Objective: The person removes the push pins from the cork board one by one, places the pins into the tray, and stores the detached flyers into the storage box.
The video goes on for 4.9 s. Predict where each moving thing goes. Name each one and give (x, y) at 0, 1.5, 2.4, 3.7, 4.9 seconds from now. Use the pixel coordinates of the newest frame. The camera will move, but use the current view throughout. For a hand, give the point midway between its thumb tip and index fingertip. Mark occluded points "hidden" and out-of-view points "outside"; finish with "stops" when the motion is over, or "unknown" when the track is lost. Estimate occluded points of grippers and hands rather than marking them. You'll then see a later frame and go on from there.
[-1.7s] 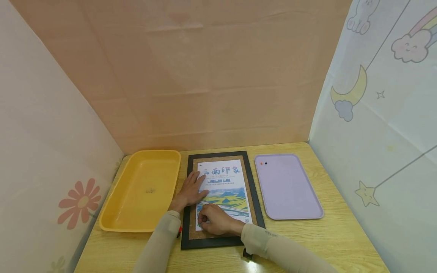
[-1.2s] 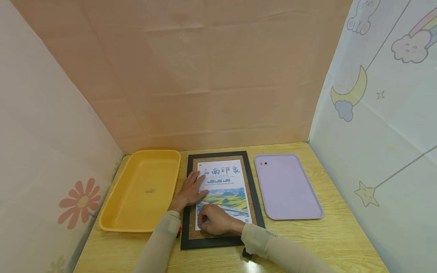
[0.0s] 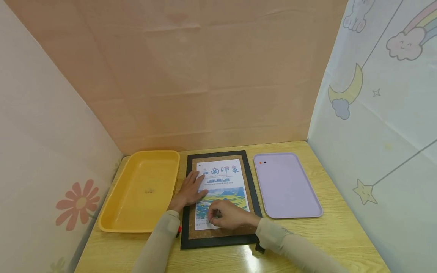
right hand: (212, 225) (252, 186) (271, 173) (276, 162) (275, 164)

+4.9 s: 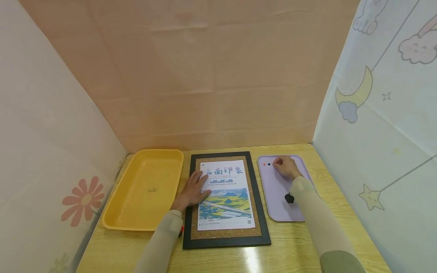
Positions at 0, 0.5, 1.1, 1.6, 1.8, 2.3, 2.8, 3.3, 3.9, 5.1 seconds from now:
right hand: (279, 166) (279, 166) (279, 166) (279, 166) (279, 166) (279, 166) (281, 167) (276, 164) (253, 162) (217, 166)

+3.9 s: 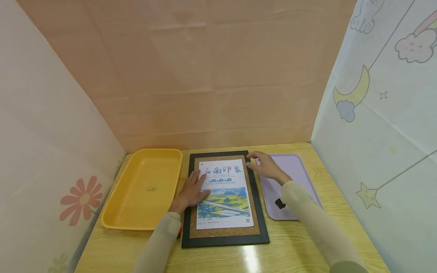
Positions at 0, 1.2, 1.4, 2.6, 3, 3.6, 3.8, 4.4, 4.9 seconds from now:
left hand: (210, 184) (210, 193) stops
right hand: (251, 161) (216, 165) (213, 166) (205, 166) stops

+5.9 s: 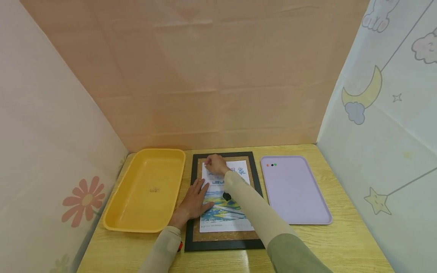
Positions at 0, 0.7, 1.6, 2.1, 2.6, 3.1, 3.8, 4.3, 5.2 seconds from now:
right hand: (208, 166) (208, 166) (208, 168) (209, 168) (210, 169) (216, 170) (225, 173) (232, 175) (255, 176)

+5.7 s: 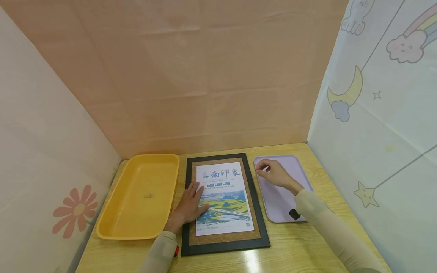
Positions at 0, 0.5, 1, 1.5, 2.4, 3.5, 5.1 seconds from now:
right hand: (260, 173) (269, 167) (275, 164) (278, 161) (279, 165) stops

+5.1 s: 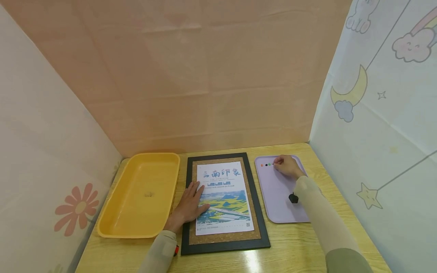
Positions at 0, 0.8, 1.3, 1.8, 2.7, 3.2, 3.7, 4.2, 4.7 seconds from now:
right hand: (280, 166) (281, 166) (274, 169) (262, 178) (250, 187) (249, 187) stops

